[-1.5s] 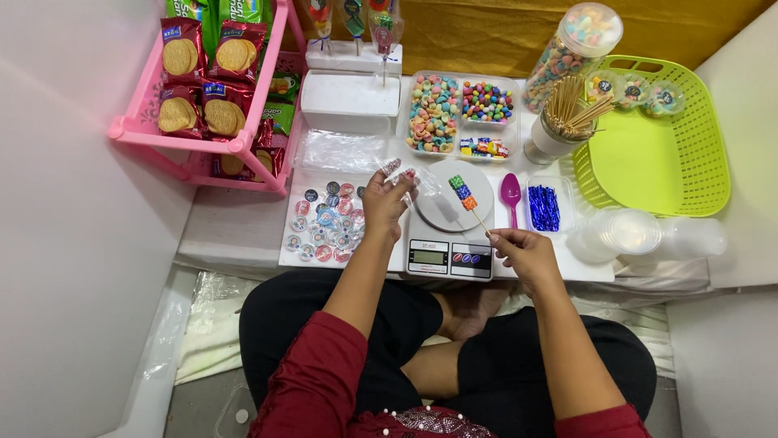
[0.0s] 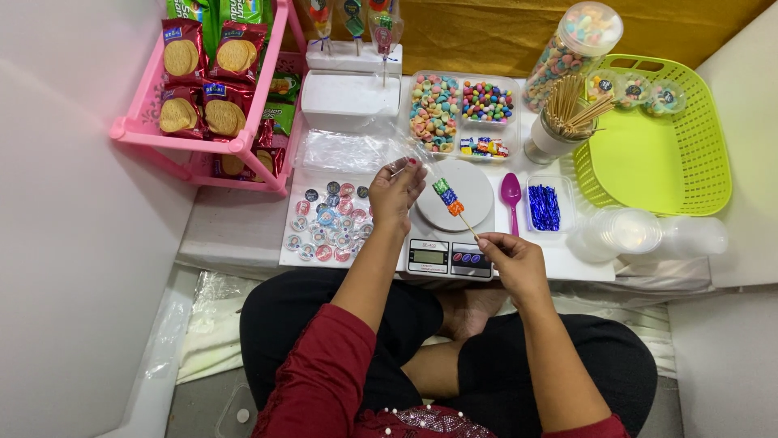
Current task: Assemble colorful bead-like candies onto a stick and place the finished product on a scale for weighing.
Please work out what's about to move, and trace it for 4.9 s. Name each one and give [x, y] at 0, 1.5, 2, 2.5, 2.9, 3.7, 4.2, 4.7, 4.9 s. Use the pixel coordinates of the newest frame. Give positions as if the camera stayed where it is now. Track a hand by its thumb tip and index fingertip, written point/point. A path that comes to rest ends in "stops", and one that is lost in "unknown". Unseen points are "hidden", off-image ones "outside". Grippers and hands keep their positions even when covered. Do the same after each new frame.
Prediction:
wooden skewer with green, blue and orange candies: [456, 208] [450, 223] [441, 220] [436, 209] stops
small clear plastic bag: [407, 153] [422, 185] [428, 185] [428, 180] [439, 187] stops
left hand: [415, 160]/[408, 161] [447, 205]/[434, 201] [449, 223]/[440, 214] [448, 224]/[443, 211] [455, 232]/[456, 215] [451, 229]/[452, 216] [453, 224]/[453, 222] stops
right hand: [480, 242]/[480, 237] [471, 258]/[471, 252] [462, 258]/[461, 251] [453, 265]/[451, 263] [456, 259]/[454, 257] [456, 258]/[456, 255] [451, 262]/[453, 259] stops

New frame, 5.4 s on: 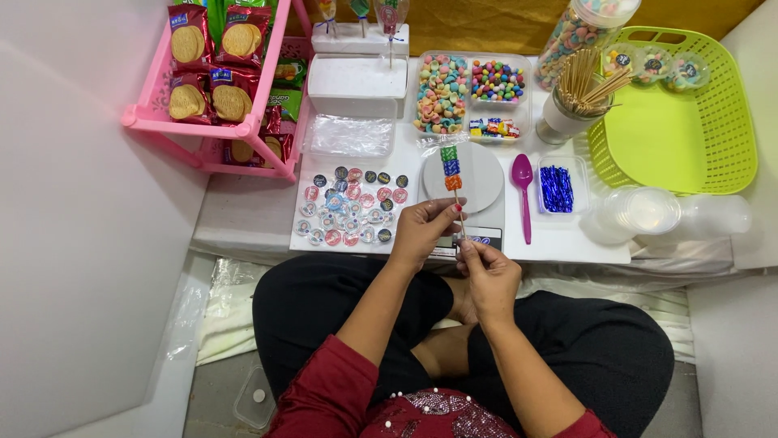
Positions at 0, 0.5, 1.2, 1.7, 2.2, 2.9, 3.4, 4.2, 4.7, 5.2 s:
wooden skewer with green, blue and orange candies: [453, 184] [450, 178] [440, 156] [454, 170] [470, 190] [469, 194] [439, 185] [445, 187] [448, 201] [422, 188]
small clear plastic bag: [449, 169] [446, 161] [440, 143] [456, 153] [477, 168] [471, 176] [441, 182] [446, 188] [451, 194] [426, 187]
left hand: [461, 205]/[462, 200] [459, 201]/[460, 197] [451, 186]/[455, 181] [455, 200]/[459, 198] [469, 223]/[471, 217] [462, 194]/[461, 190] [432, 192]/[432, 189] [452, 198]/[435, 180] [456, 213]/[435, 187] [433, 196]/[403, 181]
right hand: [464, 243]/[464, 239] [462, 237]/[462, 236] [451, 215]/[449, 213] [497, 163]/[507, 136] [464, 157]/[464, 136] [455, 162]/[457, 127] [462, 229]/[467, 215] [449, 247]/[454, 244] [466, 221]/[471, 202] [465, 239]/[466, 233]

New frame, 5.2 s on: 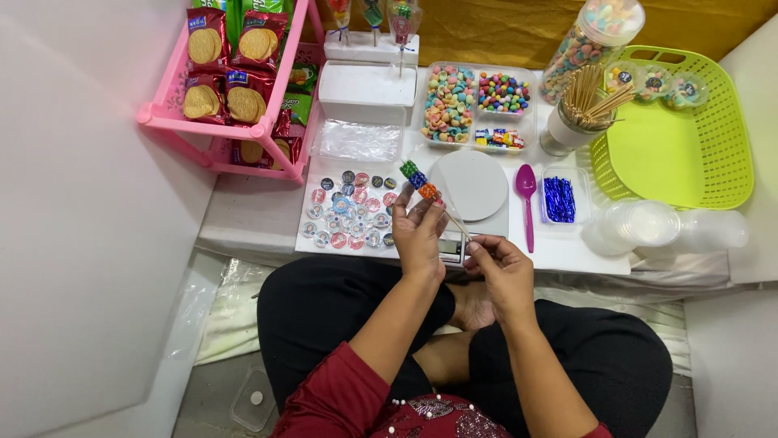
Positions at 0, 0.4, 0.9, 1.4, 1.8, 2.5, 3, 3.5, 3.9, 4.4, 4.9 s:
wooden skewer with green, blue and orange candies: [430, 193] [437, 192] [446, 191] [447, 192] [449, 194] [452, 199] [467, 195] [464, 200] [457, 197] [479, 220] [475, 220]
small clear plastic bag: [434, 192] [436, 190] [447, 187] [452, 189] [455, 192] [459, 193] [467, 189] [470, 192] [463, 190] [486, 205] [481, 206]
left hand: [441, 201]/[412, 185] [449, 199]/[419, 183] [458, 197]/[427, 179] [460, 198]/[428, 179] [461, 202]/[430, 180] [466, 209]/[438, 184] [457, 212]/[458, 203] [469, 216]/[470, 211] [460, 212]/[464, 213] [480, 235]/[484, 236] [465, 234]/[473, 233]
right hand: [471, 244]/[472, 239] [481, 240]/[480, 237] [479, 240]/[480, 239] [464, 247]/[465, 247] [457, 250]/[457, 249] [462, 245]/[461, 243] [471, 242]/[470, 239] [466, 246]/[466, 242] [480, 244]/[478, 218] [477, 215]/[483, 217] [472, 214]/[476, 216]

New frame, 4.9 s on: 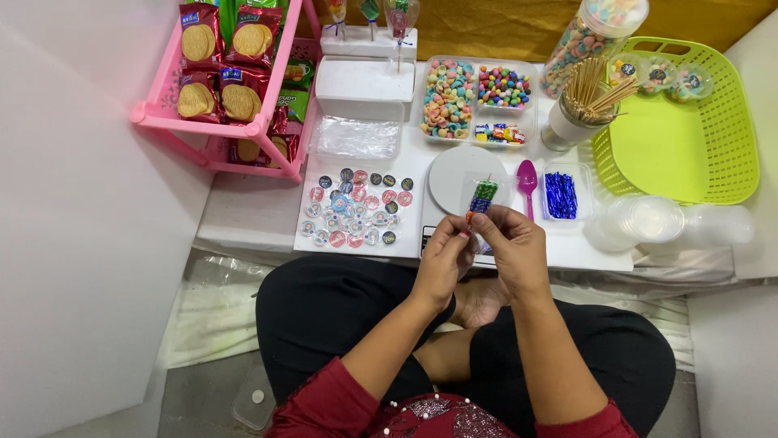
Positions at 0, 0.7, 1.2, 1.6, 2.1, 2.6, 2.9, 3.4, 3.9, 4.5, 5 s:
wooden skewer with green, blue and orange candies: [474, 219] [458, 221] [461, 219] [466, 224] [472, 228] [470, 216] [468, 210] [464, 207] [462, 218] [444, 210] [450, 215]
small clear plastic bag: [480, 204] [460, 205] [465, 204] [468, 208] [478, 214] [476, 201] [473, 195] [469, 193] [467, 204] [449, 196] [456, 200]
left hand: [465, 233]/[473, 232] [458, 220]/[462, 222] [458, 223]/[461, 223] [464, 226]/[462, 232] [471, 232]/[470, 233] [468, 223]/[458, 217] [469, 219]/[461, 213] [462, 218]/[456, 211] [465, 227]/[465, 225] [445, 217]/[451, 222] [449, 224]/[457, 230]
right hand: [471, 213]/[475, 215] [472, 224]/[475, 206] [465, 238]/[472, 229] [468, 236]/[476, 227] [465, 237]/[475, 232] [469, 231]/[470, 225] [469, 217]/[469, 219] [462, 212]/[461, 214] [462, 223]/[466, 218] [574, 180]/[572, 173] [571, 189]/[571, 189]

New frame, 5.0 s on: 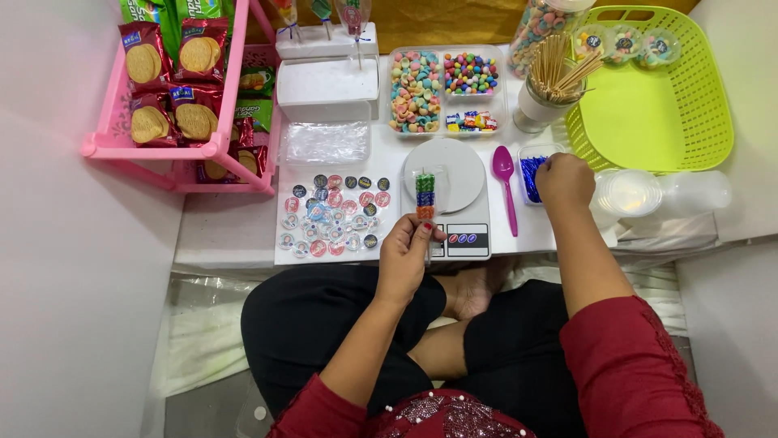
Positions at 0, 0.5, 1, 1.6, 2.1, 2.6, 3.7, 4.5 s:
wooden skewer with green, blue and orange candies: [425, 213] [430, 210] [436, 208] [442, 212] [436, 209] [434, 209] [442, 215] [431, 220]
small clear plastic bag: [429, 197] [433, 194] [442, 193] [444, 195] [439, 193] [437, 192] [446, 199] [433, 203]
blue metallic twist tie: hidden [554, 150] [451, 215] [431, 227] [442, 223] [440, 225] hidden hidden
left hand: [425, 222]/[434, 227] [432, 220]/[440, 223] [435, 222]/[420, 203] [442, 227]/[433, 216] [436, 224]/[428, 217] [434, 222]/[422, 208] [432, 226]/[431, 231] [420, 224]/[423, 227]
right hand: [549, 169]/[548, 168] [557, 155]/[555, 153] [448, 211]/[446, 207] [442, 221]/[446, 212] [453, 221]/[453, 213] [450, 221]/[450, 216] [426, 239]/[413, 247] [439, 239]/[427, 258]

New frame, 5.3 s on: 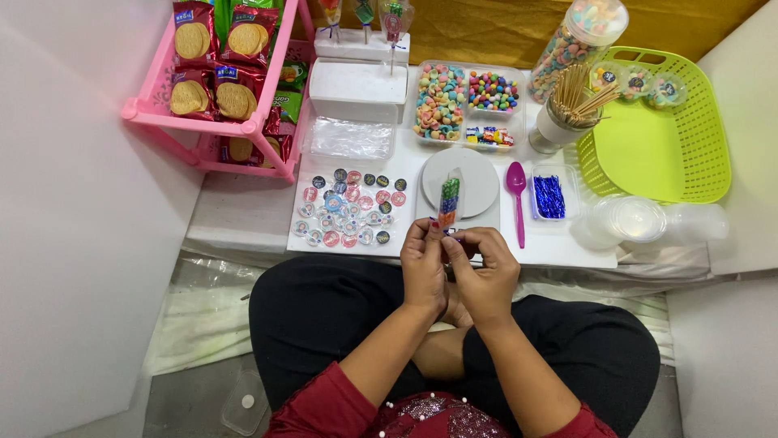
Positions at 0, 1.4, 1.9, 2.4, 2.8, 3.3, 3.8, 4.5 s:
wooden skewer with green, blue and orange candies: [446, 220] [451, 221] [460, 216] [453, 214] [451, 210] [467, 215] [465, 226] [463, 214]
small clear plastic bag: [450, 204] [453, 204] [462, 199] [456, 196] [453, 193] [471, 198] [469, 209] [472, 199]
blue metallic twist tie: [450, 231] hidden hidden [460, 228] [458, 225] hidden hidden [469, 230]
left hand: [435, 218]/[442, 227] [452, 219]/[445, 224] [454, 225]/[454, 223] [450, 222]/[449, 221] [448, 221]/[447, 220] [462, 229]/[460, 227] [470, 235]/[467, 232] [462, 227]/[466, 226]
right hand: [446, 237]/[453, 234] [460, 224]/[464, 226] [463, 214]/[469, 215] [473, 215]/[468, 211] [466, 225]/[466, 218] [471, 223]/[465, 239] [471, 222]/[469, 234] [472, 228]/[473, 224]

